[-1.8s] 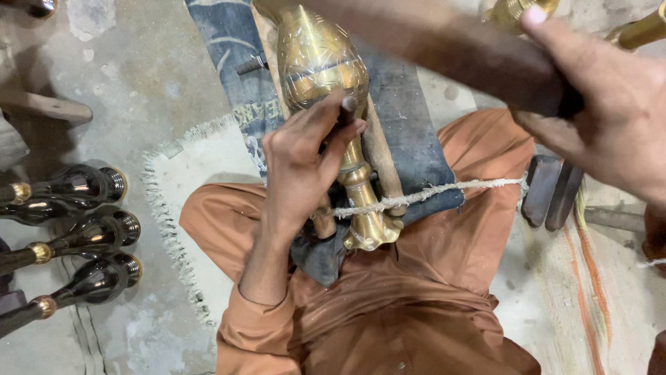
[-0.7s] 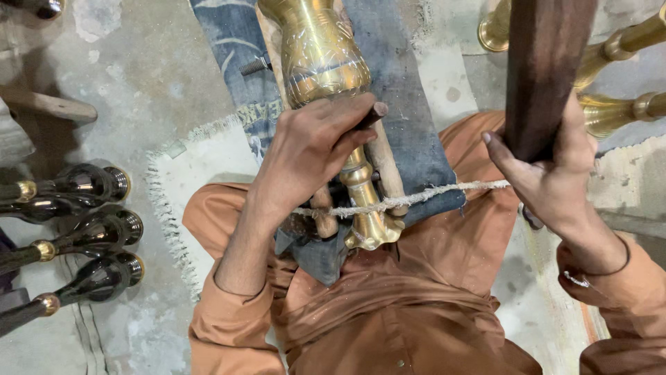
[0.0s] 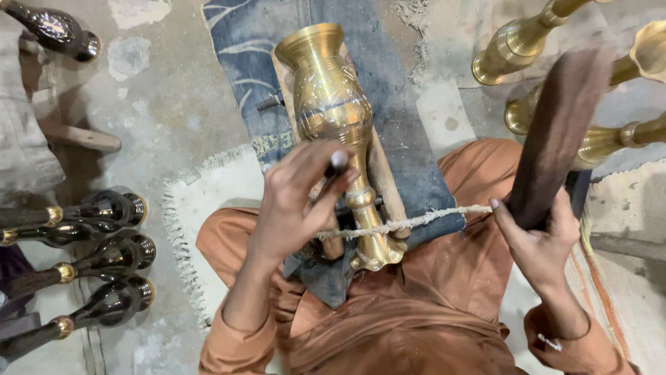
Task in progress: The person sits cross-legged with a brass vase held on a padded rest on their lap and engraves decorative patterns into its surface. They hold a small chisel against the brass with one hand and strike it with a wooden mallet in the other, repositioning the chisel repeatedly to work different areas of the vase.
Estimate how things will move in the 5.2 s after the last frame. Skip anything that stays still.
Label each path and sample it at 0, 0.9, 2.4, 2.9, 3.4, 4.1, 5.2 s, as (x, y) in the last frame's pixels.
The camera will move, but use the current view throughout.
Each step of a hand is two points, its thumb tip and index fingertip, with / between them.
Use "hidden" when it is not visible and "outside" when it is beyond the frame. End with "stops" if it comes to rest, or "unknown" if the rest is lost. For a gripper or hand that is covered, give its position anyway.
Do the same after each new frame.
dark wooden mallet: (557, 138) (505, 166) (484, 133) (445, 85) (392, 81) (377, 72) (395, 126)
small metal chisel: (333, 170) hidden (332, 154) (339, 159) (334, 159) (327, 162) (320, 170)
left hand: (347, 180)/(343, 157) (371, 254)/(373, 232) (350, 161)/(336, 142) (351, 166)/(341, 149) (350, 163)/(336, 152) (344, 167)/(332, 155) (338, 173)/(328, 166)
right hand: (499, 200)/(528, 184) (477, 223)/(497, 205) (547, 184)/(563, 131) (535, 135)/(561, 93) (520, 123)/(523, 107) (512, 135)/(494, 64) (513, 141)/(479, 101)

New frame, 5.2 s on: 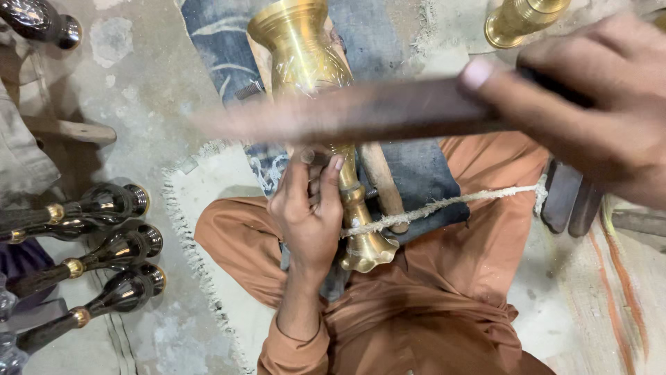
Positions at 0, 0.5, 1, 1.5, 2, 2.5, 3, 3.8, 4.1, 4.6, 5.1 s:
dark wooden mallet: (390, 109) (398, 135) (349, 102) (410, 140) (439, 97) (446, 92) (440, 106) (549, 40) (477, 69) (447, 117) (458, 99)
small metal chisel: (312, 159) (318, 167) (323, 173) (309, 163) (292, 152) (348, 134) (353, 142) (360, 136) (360, 137) (357, 142) (355, 148)
left hand: (332, 161)/(321, 155) (333, 166)/(320, 156) (338, 173)/(328, 163) (344, 168)/(334, 163) (318, 160)/(297, 136) (356, 155)/(350, 120) (359, 153)/(356, 127) (365, 154)/(362, 119) (365, 156)/(362, 126) (362, 158)/(366, 134) (359, 164)/(357, 139)
right hand: (526, 121)/(485, 78) (522, 130)/(470, 85) (496, 122)/(476, 47) (539, 149)/(488, 108) (539, 129)/(535, 64) (535, 125)/(528, 65) (562, 115)/(587, 50) (554, 119)/(589, 34) (564, 124)/(585, 41) (554, 133)/(529, 73) (542, 128)/(571, 45)

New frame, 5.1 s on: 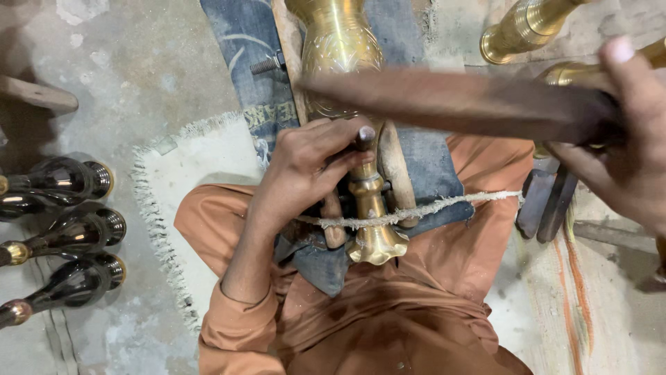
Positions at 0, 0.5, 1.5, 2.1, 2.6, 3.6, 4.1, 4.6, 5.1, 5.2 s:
dark wooden mallet: (468, 102) (462, 66) (468, 101) (460, 92) (433, 111) (437, 85) (412, 64) (426, 113) (496, 112) (504, 124)
small metal chisel: (363, 140) (359, 150) (368, 134) (367, 136) (364, 139) (342, 132) (337, 135) (297, 119) (252, 102) (233, 74)
left hand: (366, 156)/(366, 131) (357, 166)/(360, 140) (371, 157)/(374, 114) (368, 156)/(370, 116) (369, 153)/(366, 119) (360, 145)/(343, 115) (357, 147)/(338, 123) (359, 151)/(346, 124) (282, 109)/(257, 79) (260, 81)/(231, 51)
right hand: (540, 137)/(585, 61) (536, 132)/(561, 58) (548, 136)/(548, 84) (544, 134)/(567, 64) (534, 132)/(508, 80) (538, 104)/(509, 49) (541, 110)/(517, 29) (534, 124)/(497, 61) (518, 175)/(553, 121) (495, 196)/(523, 152)

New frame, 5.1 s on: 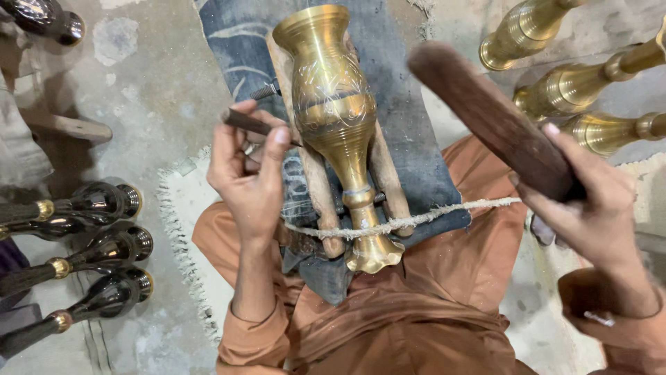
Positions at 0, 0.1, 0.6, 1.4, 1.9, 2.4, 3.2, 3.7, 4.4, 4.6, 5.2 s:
dark wooden mallet: (494, 120) (506, 130) (499, 158) (465, 164) (512, 126) (488, 135) (433, 103) (441, 118) (474, 94) (452, 140) (484, 141)
small metal chisel: (255, 126) (238, 102) (256, 35) (246, 21) (337, 133) (363, 139) (345, 142) (348, 139) (351, 135) (364, 135) (314, 144)
left hand: (283, 130)/(258, 105) (262, 107)/(236, 82) (275, 31)/outside (265, 39)/(247, 9) (354, 150)/(347, 108) (366, 150)/(368, 121) (353, 150)/(344, 133) (343, 148)/(325, 137) (355, 147)/(345, 120) (358, 150)/(357, 128) (344, 146)/(330, 122)
right hand: (523, 181)/(551, 126) (502, 203)/(527, 157) (482, 230)/(501, 199) (464, 235)/(477, 202) (497, 222)/(507, 191) (556, 195)/(583, 146) (562, 124)/(575, 106) (574, 109)/(577, 134) (546, 153)/(549, 130) (521, 173)/(544, 131) (537, 184)/(561, 147)

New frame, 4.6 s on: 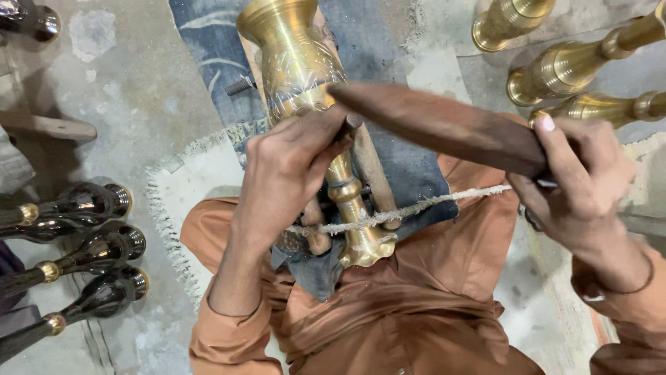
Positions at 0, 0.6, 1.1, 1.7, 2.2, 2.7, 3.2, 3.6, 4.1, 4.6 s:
dark wooden mallet: (442, 127) (476, 126) (475, 114) (429, 84) (412, 113) (419, 119) (419, 143) (359, 149) (409, 155) (419, 158)
small metal chisel: (348, 126) (294, 138) (320, 135) (314, 139) hidden hidden hidden hidden hidden hidden
left hand: (342, 141)/(340, 118) (326, 138)/(309, 114) (336, 141)/(321, 115) (328, 143)/(315, 139) (318, 147)/(309, 143) (316, 156)/(310, 157) (324, 172)/(320, 152) (317, 170)/(315, 158) (325, 169)/(317, 158) (323, 164)/(310, 150)
right hand: (514, 159)/(536, 115) (532, 170)/(556, 130) (569, 149)/(567, 110) (563, 81)/(563, 108) (499, 82)/(513, 65) (506, 112)/(496, 78) (538, 134)/(471, 124) (525, 130)/(470, 104) (522, 135)/(454, 137) (557, 152)/(513, 129)

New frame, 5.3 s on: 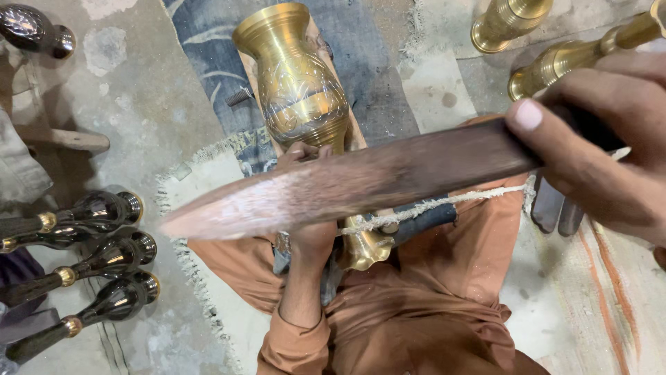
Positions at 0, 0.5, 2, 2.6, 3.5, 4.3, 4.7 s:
dark wooden mallet: (390, 175) (390, 148) (443, 117) (484, 138) (525, 85) (618, 59) (501, 102)
small metal chisel: hidden hidden (371, 126) (343, 116) (343, 129) (353, 130) (361, 134)
left hand: (338, 177)/(325, 159) (322, 166)/(314, 148) (353, 145)/(365, 122) (356, 139)/(349, 102) (355, 144)/(344, 110) (360, 147)/(353, 112) (363, 150)/(364, 119)
right hand: (538, 138)/(508, 119) (525, 139)/(503, 96) (496, 154)/(507, 113) (501, 190)/(526, 150) (601, 141)/(629, 93) (577, 124)/(608, 70) (573, 151)/(625, 102)

